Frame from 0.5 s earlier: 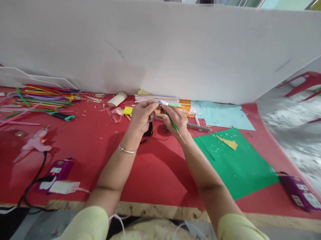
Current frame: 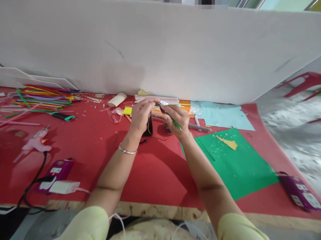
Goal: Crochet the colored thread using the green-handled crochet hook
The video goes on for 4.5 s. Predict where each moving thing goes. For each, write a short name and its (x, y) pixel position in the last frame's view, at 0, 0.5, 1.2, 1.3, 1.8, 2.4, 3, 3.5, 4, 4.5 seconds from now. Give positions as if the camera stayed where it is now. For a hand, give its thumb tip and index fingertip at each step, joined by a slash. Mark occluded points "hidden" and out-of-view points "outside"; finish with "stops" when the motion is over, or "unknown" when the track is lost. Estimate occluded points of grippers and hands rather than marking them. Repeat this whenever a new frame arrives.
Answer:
green-handled crochet hook: (175, 122) (177, 121) (177, 120) (179, 120) (179, 116) (184, 116) (183, 117) (183, 118) (182, 119) (179, 120)
multicolored crochet thread piece: (160, 107) (161, 109) (165, 107) (165, 109) (160, 112) (159, 114) (159, 113) (161, 114) (160, 112) (156, 113)
left hand: (154, 102)/(157, 105) (161, 109)/(159, 113) (165, 110)/(163, 98) (166, 111)/(165, 100) (161, 118)/(164, 106) (160, 117)/(165, 108) (160, 114)/(163, 108) (163, 117)/(163, 105) (162, 113)/(161, 103) (156, 115)/(159, 104)
right hand: (163, 116)/(159, 106) (166, 115)/(161, 106) (170, 110)/(165, 112) (171, 110)/(166, 113) (170, 109)/(161, 117) (172, 108)/(163, 115) (171, 110)/(162, 118) (170, 110)/(162, 116) (169, 111)/(162, 117) (166, 115)/(158, 117)

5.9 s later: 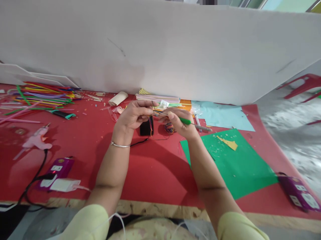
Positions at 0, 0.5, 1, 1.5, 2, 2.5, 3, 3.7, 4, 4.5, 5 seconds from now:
green-handled crochet hook: (183, 120) (181, 116) (183, 115) (183, 113) (184, 114) (183, 114) (185, 110) stops
multicolored crochet thread piece: (154, 112) (158, 111) (161, 108) (160, 107) (162, 107) (161, 107) (162, 108) (164, 108) stops
left hand: (154, 113)/(157, 106) (159, 112)/(161, 103) (162, 109)/(162, 99) (161, 109)/(162, 99) (163, 108)/(162, 106) (162, 105)/(157, 109) (163, 105)/(158, 110) (162, 106)/(159, 110) (163, 106)/(159, 110) (168, 109)/(163, 104) (167, 109)/(163, 102)
right hand: (169, 114)/(159, 119) (171, 106)/(162, 115) (174, 103)/(164, 113) (174, 103)/(164, 109) (175, 103)/(163, 107) (169, 106)/(168, 107) (173, 99)/(172, 107) (174, 95)/(169, 110) (174, 95)/(170, 112) (173, 100)/(167, 115) (175, 98)/(167, 111)

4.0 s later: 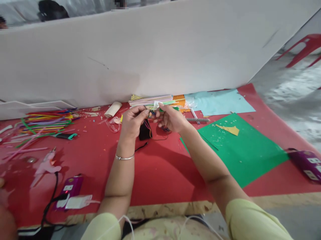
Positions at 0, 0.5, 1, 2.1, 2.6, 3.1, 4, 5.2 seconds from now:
green-handled crochet hook: (174, 109) (173, 112) (173, 110) (163, 121) (168, 118) (171, 118) (167, 121) (169, 122)
multicolored crochet thread piece: (151, 113) (153, 113) (152, 112) (151, 110) (150, 111) (150, 111) (146, 114) (146, 116)
left hand: (150, 110)/(147, 115) (155, 112)/(150, 108) (154, 112)/(149, 106) (153, 107)/(147, 103) (151, 111)/(148, 104) (150, 111)/(147, 105) (145, 114)/(145, 109) (144, 116)/(144, 112)
right hand: (157, 98)/(158, 114) (156, 104)/(156, 118) (158, 101)/(156, 114) (153, 116)/(152, 116) (157, 116)/(152, 119) (160, 112)/(152, 119) (153, 119)/(149, 119) (154, 120)/(147, 121)

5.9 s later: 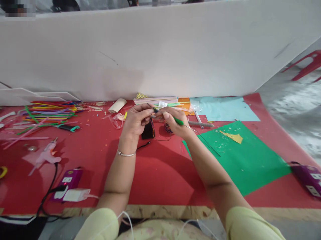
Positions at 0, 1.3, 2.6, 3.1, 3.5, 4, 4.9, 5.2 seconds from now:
green-handled crochet hook: (177, 121) (177, 118) (173, 122) (172, 123) (168, 126) (168, 124) (175, 120) (171, 125)
multicolored crochet thread piece: (154, 111) (154, 111) (153, 110) (153, 109) (154, 109) (153, 108) (157, 111) (161, 109)
left hand: (155, 112)/(153, 108) (154, 108)/(153, 107) (154, 106)/(150, 106) (153, 106)/(153, 110) (152, 106)/(152, 110) (151, 106)/(151, 111) (158, 111)/(154, 100) (160, 109)/(157, 100)
right hand: (164, 114)/(156, 117) (165, 111)/(157, 118) (160, 118)/(155, 117) (159, 118)/(155, 115) (156, 119)/(154, 114) (158, 118)/(155, 113) (161, 113)/(158, 119) (161, 116)/(160, 116)

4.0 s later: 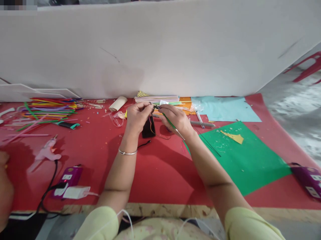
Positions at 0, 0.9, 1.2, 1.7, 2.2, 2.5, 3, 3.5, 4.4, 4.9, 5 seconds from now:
green-handled crochet hook: (170, 123) (177, 119) (173, 124) (181, 114) (183, 113) (183, 114) (173, 124) (170, 126) (172, 126) (177, 123) (179, 119)
multicolored crochet thread piece: (154, 107) (158, 109) (163, 108) (159, 116) (159, 117) (157, 117) (155, 113) (161, 110) (150, 115) stops
left hand: (153, 105)/(153, 110) (159, 109)/(156, 98) (162, 108)/(159, 98) (159, 118)/(160, 106) (157, 118)/(160, 109) (158, 117)/(160, 109) (152, 113)/(154, 104) (163, 111)/(161, 101) (151, 115)/(153, 107) stops
right hand: (159, 116)/(157, 112) (163, 112)/(160, 117) (163, 114)/(161, 114) (173, 105)/(164, 118) (171, 108)/(165, 120) (169, 108)/(164, 119) (160, 117)/(159, 120) (159, 118)/(160, 116) (159, 122)/(154, 116) (162, 119)/(155, 123) (166, 113)/(155, 120)

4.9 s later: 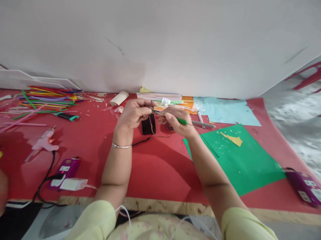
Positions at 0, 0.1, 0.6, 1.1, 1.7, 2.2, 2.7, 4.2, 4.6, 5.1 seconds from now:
multicolored crochet thread piece: (153, 111) (155, 111) (164, 105) (160, 108) (156, 108) (159, 107) (157, 108) (158, 111) stops
left hand: (153, 112)/(156, 105) (155, 111)/(158, 104) (164, 107)/(164, 97) (159, 110)/(162, 103) (157, 110)/(159, 103) (158, 108)/(160, 101) (156, 110)/(158, 104) (157, 111)/(160, 103) stops
right hand: (165, 115)/(158, 119) (170, 109)/(158, 116) (170, 107)/(164, 112) (169, 114)/(164, 116) (164, 117)/(159, 110) (165, 118)/(159, 110) (163, 118)/(159, 111) (169, 115)/(160, 114) (167, 118)/(159, 114) (170, 112)/(161, 114)

